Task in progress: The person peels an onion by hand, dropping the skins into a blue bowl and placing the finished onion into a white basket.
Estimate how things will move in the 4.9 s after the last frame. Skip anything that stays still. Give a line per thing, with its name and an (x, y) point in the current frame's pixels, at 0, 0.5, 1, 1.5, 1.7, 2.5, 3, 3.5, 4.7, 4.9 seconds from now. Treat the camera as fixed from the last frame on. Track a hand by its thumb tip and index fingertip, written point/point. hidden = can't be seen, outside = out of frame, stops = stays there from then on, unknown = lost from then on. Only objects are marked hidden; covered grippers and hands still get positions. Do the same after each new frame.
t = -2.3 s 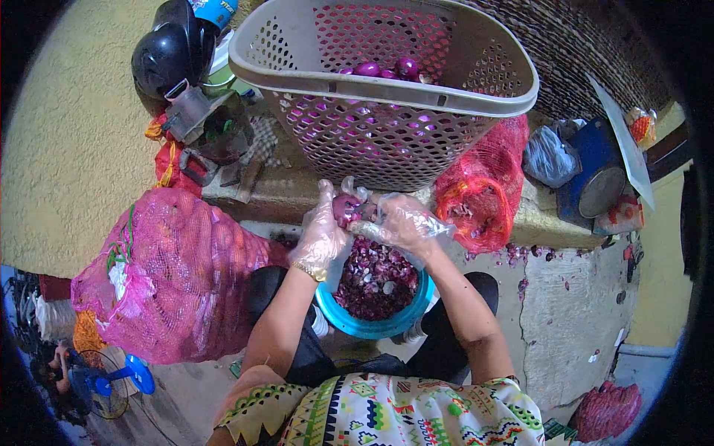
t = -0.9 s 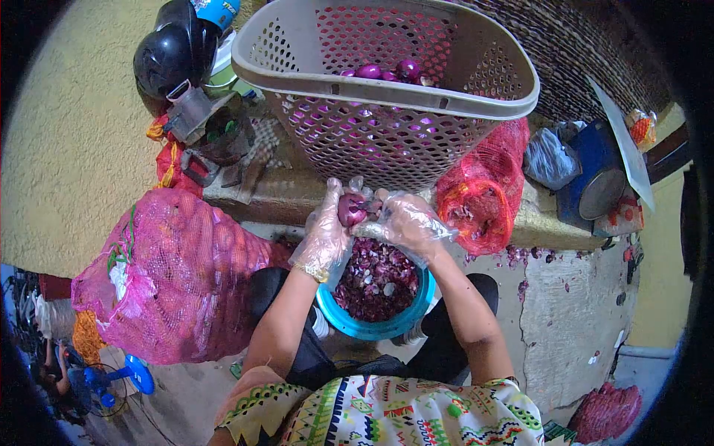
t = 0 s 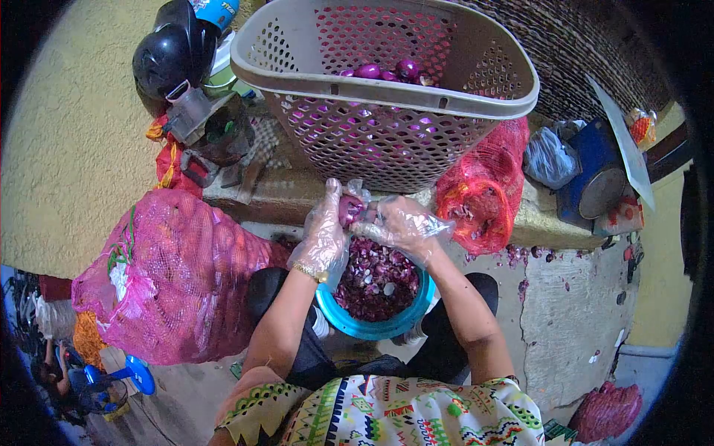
knife with red handle: (371, 213) (376, 212) (374, 215) (373, 212) (373, 214) (377, 216) (373, 216) (408, 254) hidden hidden
left hand: (331, 180)/(351, 186) (327, 181)/(352, 188) (325, 182)/(359, 193) (322, 188)/(350, 188) (324, 190)/(353, 190) (323, 195)/(357, 195) (312, 192)/(343, 189) (312, 188)/(341, 186) (322, 188)/(349, 183) (322, 186)/(351, 184)
right hand: (355, 232)/(374, 220) (362, 231)/(375, 207) (363, 231)/(375, 213) (364, 228)/(373, 207) (364, 228)/(373, 208) (361, 237)/(371, 209) (359, 238)/(376, 217) (410, 245)/(410, 231) unknown

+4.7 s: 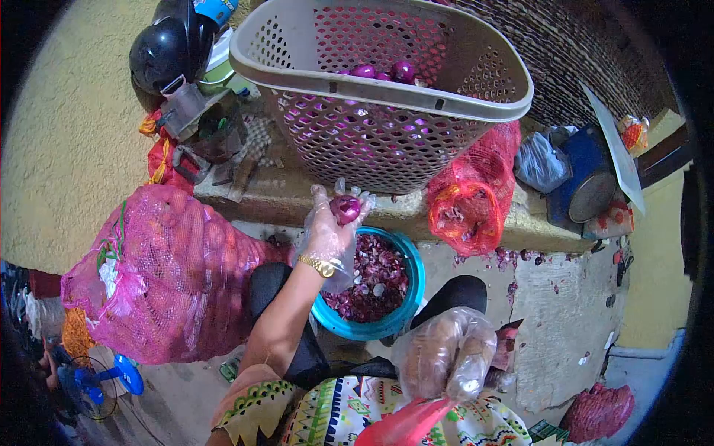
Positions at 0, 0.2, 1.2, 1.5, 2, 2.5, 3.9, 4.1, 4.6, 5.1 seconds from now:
left hand: (315, 186)/(342, 183) (315, 185)/(344, 183) (331, 175)/(354, 184) (330, 176)/(356, 186) (332, 176)/(357, 186) (333, 176)/(357, 185) (337, 177)/(359, 189) (338, 177)/(359, 190) (334, 177)/(357, 187) (332, 176)/(352, 186)

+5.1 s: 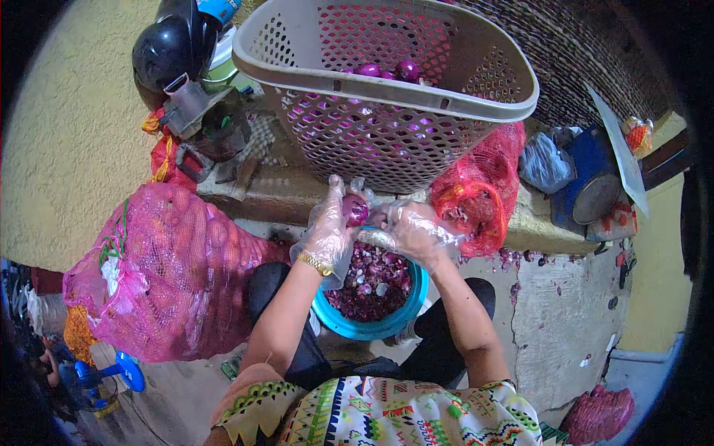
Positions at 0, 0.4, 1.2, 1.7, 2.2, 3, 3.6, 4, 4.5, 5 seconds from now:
red onion: (354, 210) (358, 210) (336, 206) (321, 205) (347, 205) (371, 214) (348, 215) (347, 211) (347, 205) (354, 205)
knife with red handle: (379, 217) (378, 215) (376, 231) (365, 239) (396, 245) (415, 266) (371, 214) (369, 208) (369, 204) (374, 209)
left hand: (335, 175)/(356, 185) (337, 176)/(360, 184) (319, 180)/(335, 181) (311, 185)/(320, 182) (330, 183)/(348, 184) (353, 192)/(373, 189) (331, 192)/(345, 198) (335, 185)/(347, 189) (334, 178)/(347, 183) (334, 176)/(352, 184)
right hand: (361, 237)/(376, 221) (361, 233)/(376, 215) (363, 245)/(384, 230) (356, 252)/(377, 243) (392, 254)/(407, 242) (415, 279)/(421, 271) (356, 237)/(383, 219) (353, 231)/(377, 213) (354, 220)/(375, 208) (360, 221)/(379, 215)

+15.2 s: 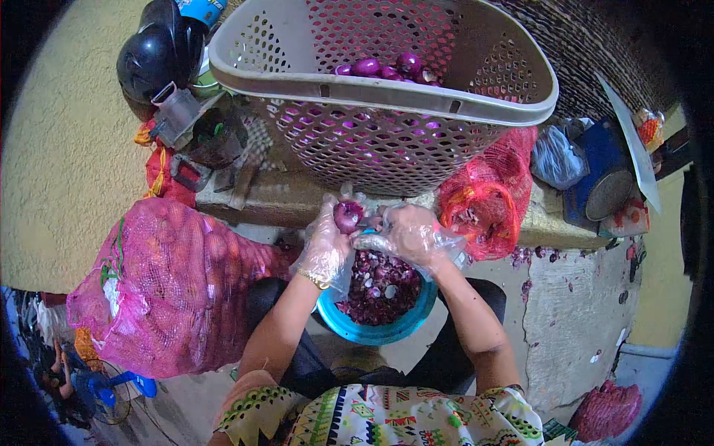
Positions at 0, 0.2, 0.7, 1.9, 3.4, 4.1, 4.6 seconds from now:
left hand: (326, 195)/(345, 197) (337, 196)/(355, 195) (334, 191)/(356, 190) (330, 192)/(356, 191) (332, 193)/(356, 198) (330, 191)/(352, 195) (349, 196)/(368, 201)

